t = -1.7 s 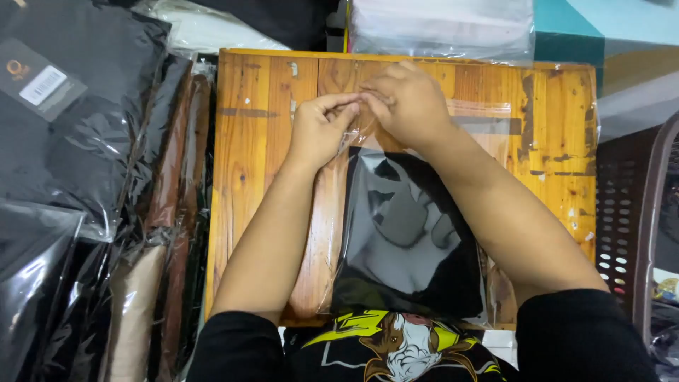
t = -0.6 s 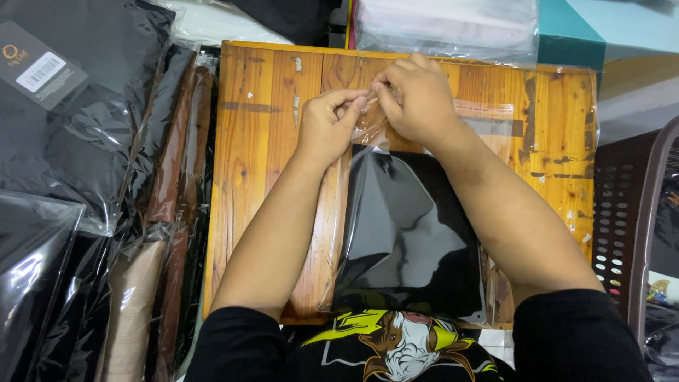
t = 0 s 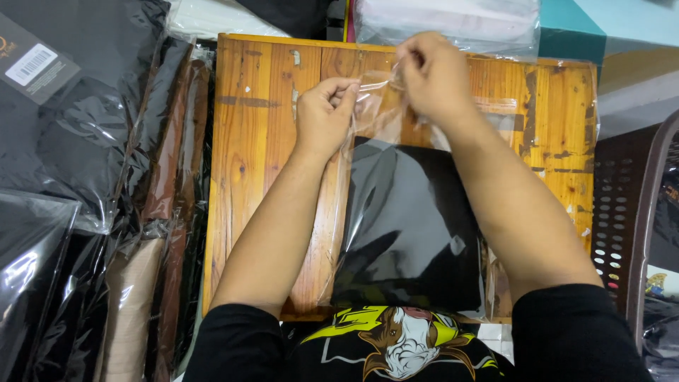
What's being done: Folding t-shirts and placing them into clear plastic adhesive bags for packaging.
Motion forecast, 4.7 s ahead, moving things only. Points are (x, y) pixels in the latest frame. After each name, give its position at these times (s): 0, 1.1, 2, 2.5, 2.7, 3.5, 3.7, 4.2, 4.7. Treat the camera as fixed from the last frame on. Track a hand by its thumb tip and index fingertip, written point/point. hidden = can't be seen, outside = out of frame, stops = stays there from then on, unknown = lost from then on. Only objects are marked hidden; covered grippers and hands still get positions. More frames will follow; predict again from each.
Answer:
black t-shirt in clear plastic bag: (410, 218) (419, 215) (422, 217) (426, 218) (425, 218) (423, 219) (423, 219) (424, 214) (427, 208)
thin clear adhesive liner strip: (430, 93) (600, 97) hidden hidden hidden hidden hidden hidden hidden
left hand: (355, 87)/(360, 85) (353, 81)/(357, 78) (362, 113)/(353, 82) (356, 132)/(350, 98) (362, 123)/(351, 94) (360, 123)/(355, 124) (357, 123)/(349, 122) (355, 122)/(355, 119) (354, 119)/(357, 110)
right hand: (405, 52)/(398, 58) outside (613, 104)/(668, 85) (536, 122)/(545, 118) (520, 139)/(535, 115) (512, 146)/(516, 145) (513, 142)/(518, 144) (503, 140)/(503, 132) (506, 131)/(510, 132)

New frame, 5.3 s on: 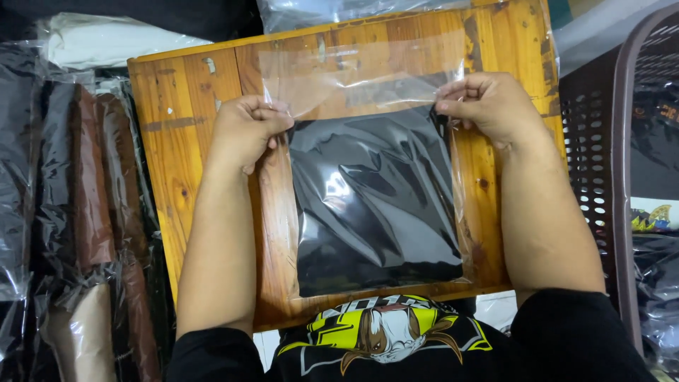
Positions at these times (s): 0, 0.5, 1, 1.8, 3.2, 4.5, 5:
left hand: (292, 119)/(286, 112) (292, 117)/(283, 120) (285, 122)/(281, 114) (274, 129)/(277, 118) (278, 125)/(281, 128) (276, 153)/(282, 129) (276, 157)/(284, 137)
right hand: (437, 109)/(437, 98) (437, 106)/(442, 96) (453, 96)/(454, 90) (468, 106)/(461, 94) (461, 106)/(457, 110) (462, 128)/(452, 110) (462, 131)/(452, 112)

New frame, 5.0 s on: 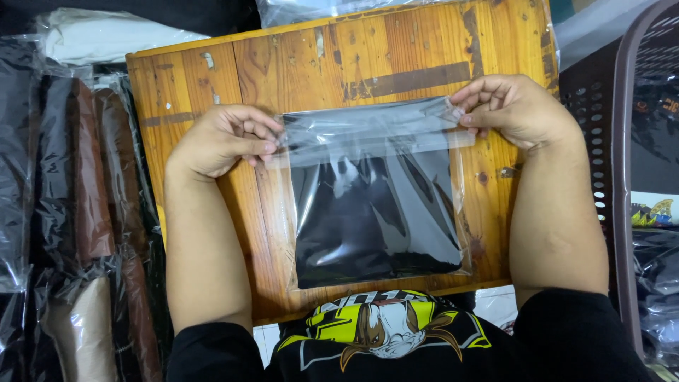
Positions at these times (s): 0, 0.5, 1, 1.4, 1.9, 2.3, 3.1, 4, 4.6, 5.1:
left hand: (274, 149)/(282, 129) (277, 151)/(283, 135) (279, 157)/(284, 138) (276, 158)/(285, 135) (275, 161)/(284, 142) (278, 158)/(287, 140) (275, 160)/(270, 118) (281, 164)/(274, 112) (361, 155)/(363, 103) (367, 191)/(394, 141)
right hand: (461, 122)/(451, 104) (458, 124)/(458, 114) (455, 125)/(459, 117) (460, 121)/(462, 109) (460, 123)/(466, 107) (456, 127)/(461, 114) (451, 130)/(468, 119) (454, 135)/(462, 108) (455, 134)/(476, 155) (448, 146)/(462, 159)

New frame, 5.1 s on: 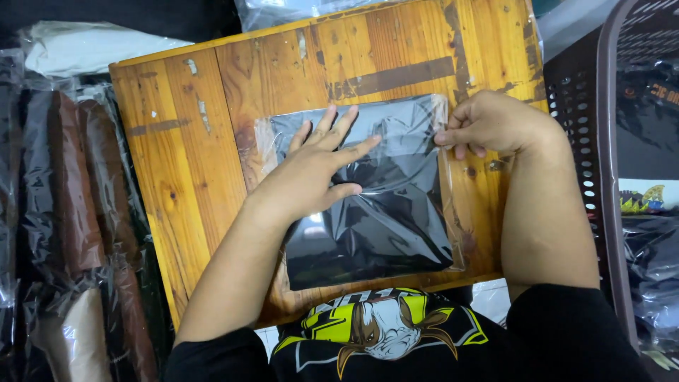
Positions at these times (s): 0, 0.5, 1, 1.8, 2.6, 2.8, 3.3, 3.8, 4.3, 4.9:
left hand: (355, 191)/(380, 139) (352, 193)/(374, 141) (350, 193)/(375, 145) (352, 191)/(368, 151) (352, 189)/(376, 147) (352, 189)/(376, 147) (352, 189)/(376, 147) (350, 189)/(373, 147) (353, 186)/(372, 144) (327, 141)/(330, 107)
right hand: (435, 142)/(449, 155) (433, 140)/(442, 152) (437, 142)/(443, 150) (447, 141)/(447, 148) (428, 145)/(444, 155) (441, 143)/(447, 154) (403, 145)/(453, 154) (421, 135)/(471, 156) (405, 314)/(408, 291) (390, 164)/(410, 152)

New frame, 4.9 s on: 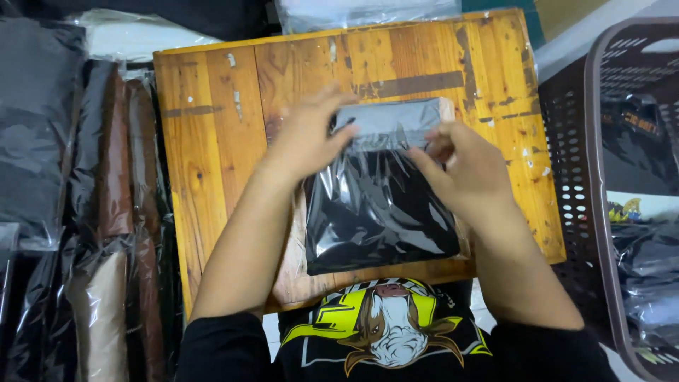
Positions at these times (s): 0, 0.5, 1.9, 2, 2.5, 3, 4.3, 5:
black t-shirt in clear plastic bag: (380, 186) (374, 188) (380, 166) (380, 166) (376, 168) (375, 166) (375, 169) (384, 161)
left hand: (355, 130)/(360, 100) (337, 136)/(330, 116) (362, 278)/(363, 226) (383, 241)/(370, 195) (380, 156)/(377, 113) (379, 154)/(375, 116) (380, 147)/(366, 112) (327, 123)/(323, 102)
right hand: (413, 151)/(430, 142) (372, 282)/(369, 264) (455, 98)/(471, 68) (448, 97)/(464, 71) (374, 147)/(391, 99) (375, 140)/(388, 103) (387, 145)/(400, 98) (411, 237)/(376, 187)

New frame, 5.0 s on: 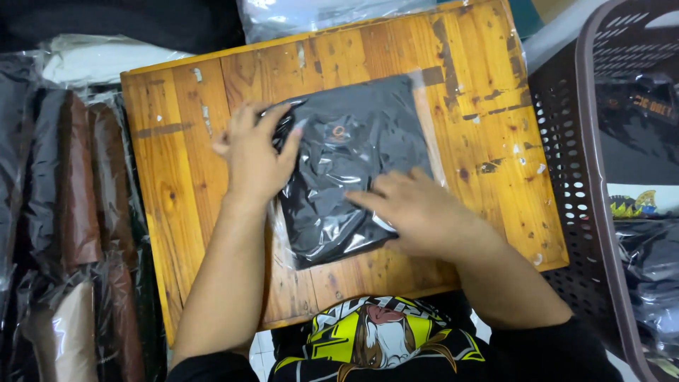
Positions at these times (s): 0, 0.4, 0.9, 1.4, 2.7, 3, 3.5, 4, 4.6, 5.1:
black t-shirt in clear plastic bag: (355, 170) (351, 145) (349, 145) (350, 147) (347, 146) (347, 152) (342, 159) (320, 181) (224, 185) outside
left hand: (297, 132)/(291, 110) (315, 131)/(287, 100) (338, 149)/(319, 102) (337, 149)/(321, 107) (336, 149)/(314, 102) (337, 151)/(308, 98) (290, 146)/(279, 124) (252, 169)/(263, 166) (148, 238)/(124, 174) outside
right hand: (391, 248)/(351, 197) (379, 169)/(384, 94) (359, 186)/(365, 110) (357, 187)/(364, 111) (301, 85)/(294, 55) (343, 77)/(345, 42) (426, 199)/(395, 173) (411, 166)/(416, 183) (339, 177)/(347, 131) (36, 194)/(33, 152)

